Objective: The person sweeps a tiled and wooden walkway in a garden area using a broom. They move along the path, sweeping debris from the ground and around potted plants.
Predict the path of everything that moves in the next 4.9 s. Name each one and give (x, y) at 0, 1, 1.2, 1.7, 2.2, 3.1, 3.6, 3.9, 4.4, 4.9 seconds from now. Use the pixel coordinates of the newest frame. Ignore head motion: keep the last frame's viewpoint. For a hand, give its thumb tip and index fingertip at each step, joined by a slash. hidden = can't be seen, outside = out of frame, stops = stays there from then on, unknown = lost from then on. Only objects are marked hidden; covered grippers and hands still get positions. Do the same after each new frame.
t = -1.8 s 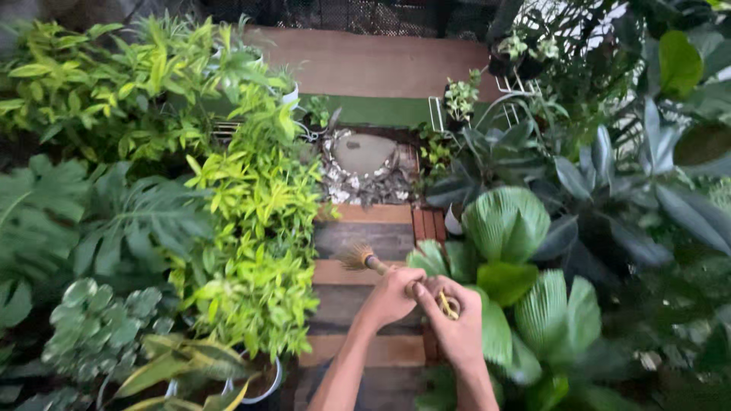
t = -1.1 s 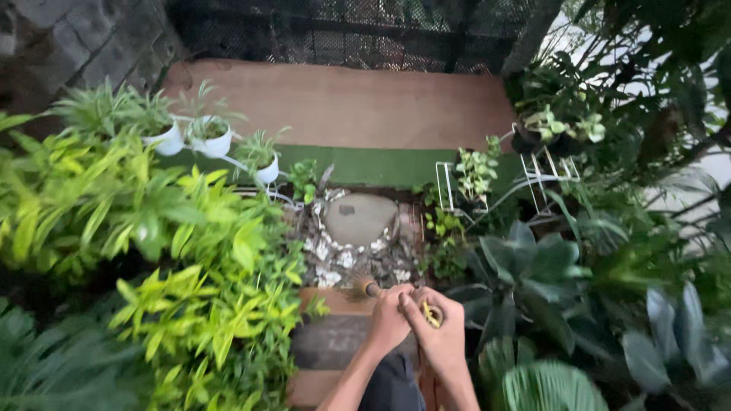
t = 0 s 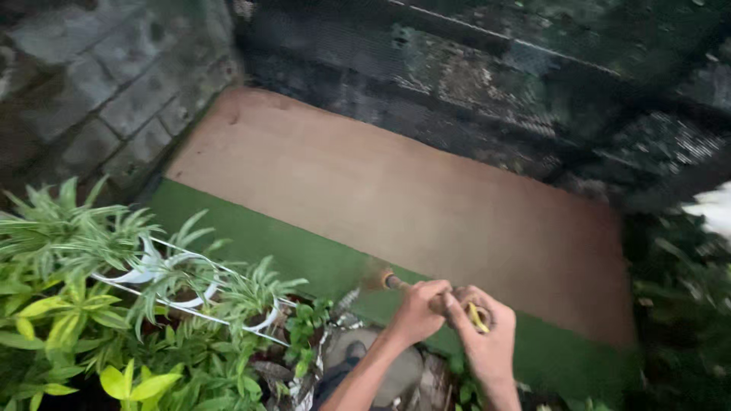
bamboo-handled straw broom: (403, 287) (297, 66) (276, 47) (214, 41) (165, 34) (160, 5) (179, 49) (197, 26) (230, 40) (189, 27)
left hand: (450, 302)/(446, 299) (336, 65)/(328, 74) (314, 43)/(308, 58) (255, 48)/(246, 52) (207, 40)/(203, 44) (205, 8)/(205, 23) (211, 49)/(213, 52) (225, 20)/(225, 29) (248, 41)/(244, 45) (218, 34)/(219, 35)
right hand: (449, 299)/(460, 317) (334, 40)/(349, 47) (313, 28)/(325, 32) (243, 16)/(256, 16) (189, 13)/(198, 19) outside (220, 23)/(221, 27) (244, 1)/(244, 5) (261, 47)/(263, 49) (232, 26)/(234, 35)

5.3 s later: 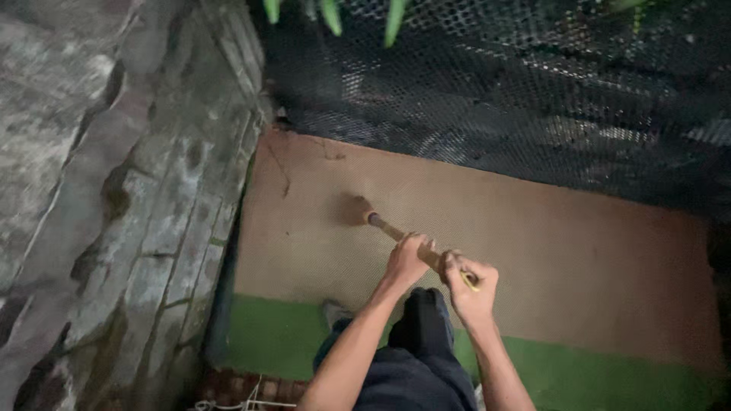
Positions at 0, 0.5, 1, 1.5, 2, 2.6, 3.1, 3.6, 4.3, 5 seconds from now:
bamboo-handled straw broom: (393, 232) (385, 219) (528, 211) (534, 187) (523, 191) (421, 216) (404, 242) (424, 249) (533, 187) (600, 188)
left hand: (434, 244)/(425, 250) (415, 228)/(407, 229) (551, 242)/(537, 244) (549, 220)/(537, 222) (541, 232)/(528, 232) (458, 230)/(454, 230) (450, 276)/(450, 266) (463, 271)/(456, 271) (554, 216)/(543, 215) (628, 224)/(619, 224)
right hand: (448, 259)/(452, 278) (439, 214)/(441, 229) (592, 257)/(590, 277) (589, 222)/(579, 229) (591, 246)/(586, 258) (497, 237)/(489, 237) (499, 295)/(495, 302) (481, 290)/(484, 307) (596, 227)/(591, 241) (683, 240)/(675, 255)

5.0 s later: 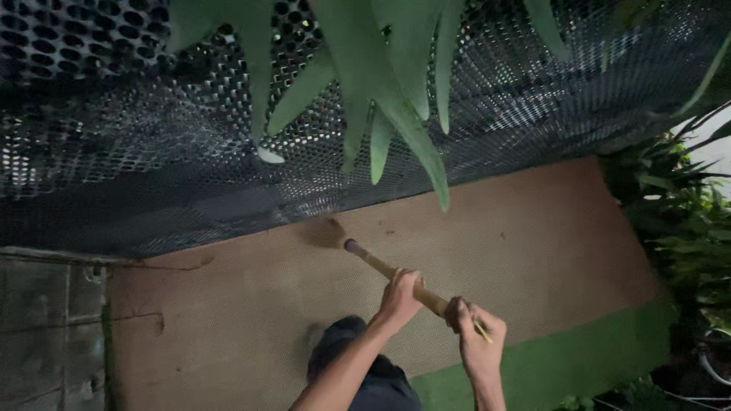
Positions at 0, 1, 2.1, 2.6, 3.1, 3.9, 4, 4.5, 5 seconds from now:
bamboo-handled straw broom: (378, 265) (435, 274) (587, 252) (596, 265) (683, 253) outside outside outside outside
left hand: (427, 287)/(421, 287) (470, 299)/(466, 292) (600, 281)/(593, 285) (630, 303)/(618, 299) (709, 282)/(696, 281) outside outside outside outside
right hand: (459, 307)/(459, 326) (508, 310)/(508, 327) (642, 296)/(648, 312) (695, 321)/(694, 337) outside outside outside outside outside

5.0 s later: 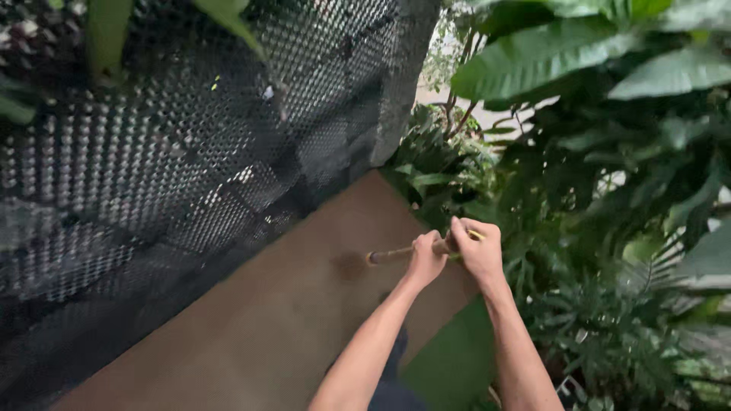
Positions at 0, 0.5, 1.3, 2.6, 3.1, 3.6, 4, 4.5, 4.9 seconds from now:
bamboo-handled straw broom: (399, 252) (436, 171) (438, 152) outside outside outside outside outside outside
left hand: (443, 244)/(441, 242) (470, 189)/(468, 181) (472, 158)/(470, 155) outside outside outside outside outside outside
right hand: (452, 219)/(453, 237) (470, 163)/(481, 182) (467, 132)/(476, 150) outside outside outside outside outside outside

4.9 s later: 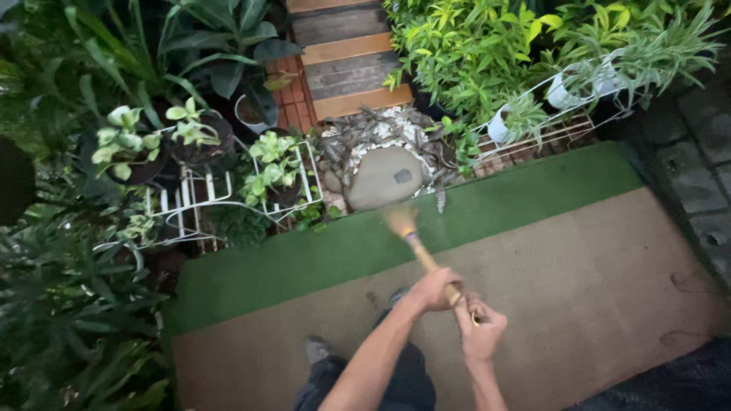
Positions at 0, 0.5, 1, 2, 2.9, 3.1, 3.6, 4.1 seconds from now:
bamboo-handled straw broom: (426, 259) (448, 263) (632, 253) outside outside outside outside outside
left hand: (461, 304)/(460, 291) (510, 295)/(508, 289) (662, 307)/(653, 294) outside outside outside outside outside
right hand: (463, 303)/(462, 318) (589, 286)/(586, 306) (711, 307)/(718, 321) outside outside outside outside outside

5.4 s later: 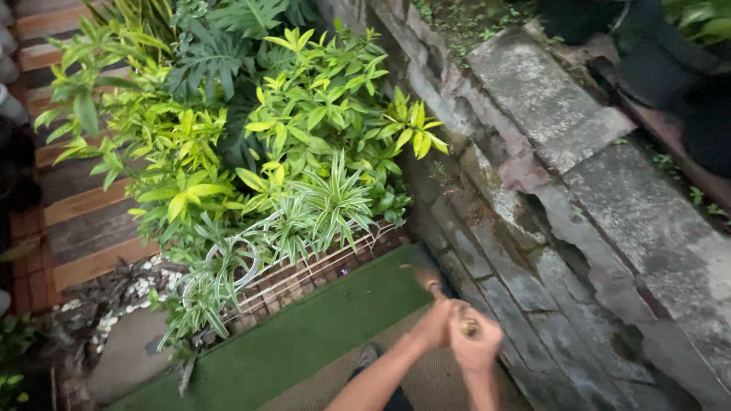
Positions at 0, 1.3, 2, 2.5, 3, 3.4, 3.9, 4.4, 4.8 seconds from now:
bamboo-handled straw broom: (440, 296) (325, 355) (320, 373) (392, 305) (358, 334) (401, 309) (312, 374) (324, 367) outside
left hand: (469, 328)/(464, 320) (373, 380)/(378, 367) (353, 400)/(355, 386) (408, 377)/(391, 377) (402, 383)/(380, 394) (415, 346)/(399, 358) outside (343, 402)/(335, 406) outside
right hand: (456, 307)/(463, 323) (359, 374)/(367, 388) (361, 354)/(350, 359) (392, 298)/(390, 303) (354, 328)/(355, 334) (384, 305)/(382, 307) (306, 364)/(307, 364) (325, 350)/(326, 360) outside

